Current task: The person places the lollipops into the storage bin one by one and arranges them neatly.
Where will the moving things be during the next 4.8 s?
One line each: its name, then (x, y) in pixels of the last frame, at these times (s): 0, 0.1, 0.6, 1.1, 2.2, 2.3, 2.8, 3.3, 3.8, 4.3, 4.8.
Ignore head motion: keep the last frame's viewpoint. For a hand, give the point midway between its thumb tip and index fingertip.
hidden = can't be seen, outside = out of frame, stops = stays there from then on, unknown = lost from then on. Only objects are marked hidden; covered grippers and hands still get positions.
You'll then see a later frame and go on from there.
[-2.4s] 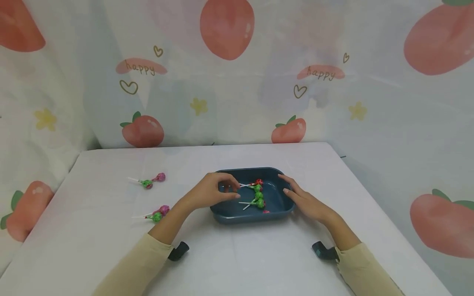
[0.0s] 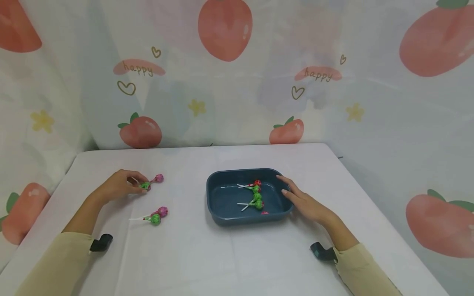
green lollipop: (144, 186) (145, 186) (144, 184) (148, 180) (181, 173) (183, 173) (197, 174) (212, 177) (224, 180) (236, 181) (238, 183)
left hand: (156, 188) (157, 188) (157, 186) (160, 183) (193, 177) (195, 176) (210, 178) (224, 180) (235, 183) (246, 184) (248, 184)

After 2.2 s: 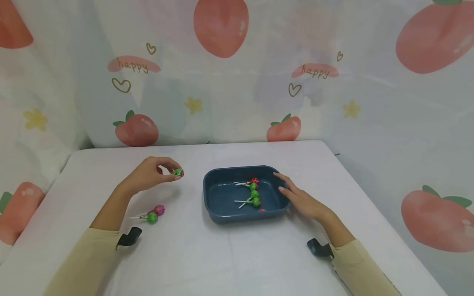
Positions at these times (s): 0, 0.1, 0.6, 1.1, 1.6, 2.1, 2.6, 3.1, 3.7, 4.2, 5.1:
green lollipop: (177, 172) (180, 172) (194, 172) (209, 175) (221, 178) (233, 179) (235, 181) (237, 180) (236, 182) stops
left hand: (189, 176) (192, 175) (207, 176) (221, 178) (232, 181) (243, 182) (245, 182) (247, 182) (247, 184) (245, 185) (243, 182)

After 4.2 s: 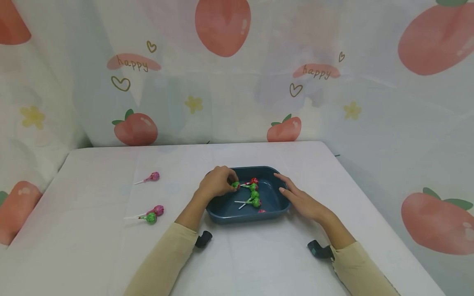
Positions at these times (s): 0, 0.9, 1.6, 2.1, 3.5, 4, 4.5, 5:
left hand: (245, 186) (244, 183) (246, 180) (241, 177) (212, 176) (191, 173) (177, 170) (166, 170)

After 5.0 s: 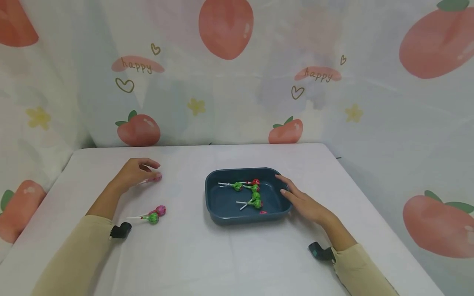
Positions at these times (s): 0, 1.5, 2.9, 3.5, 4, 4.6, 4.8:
pink lollipop: (156, 177) (163, 171) (202, 173) (216, 176) (227, 181) (237, 185) (240, 186)
left hand: (169, 171) (174, 172) (213, 176) (227, 178) (238, 183) (248, 187) (251, 188)

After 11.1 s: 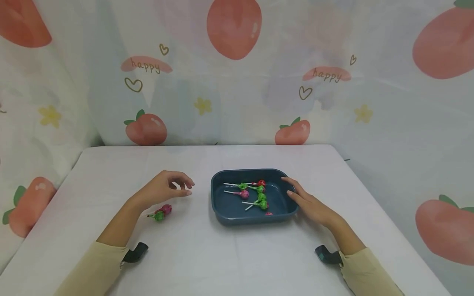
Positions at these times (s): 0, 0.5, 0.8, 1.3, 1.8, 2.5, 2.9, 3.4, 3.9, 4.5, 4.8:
pink lollipop: (165, 210) (165, 210) (167, 209) (166, 209) (168, 204) (176, 195) (187, 188) (199, 187) (212, 188) (227, 189) (234, 189)
left hand: (201, 190) (181, 200) (179, 205) (177, 208) (178, 206) (187, 197) (199, 190) (211, 189) (224, 189) (239, 190) (244, 191)

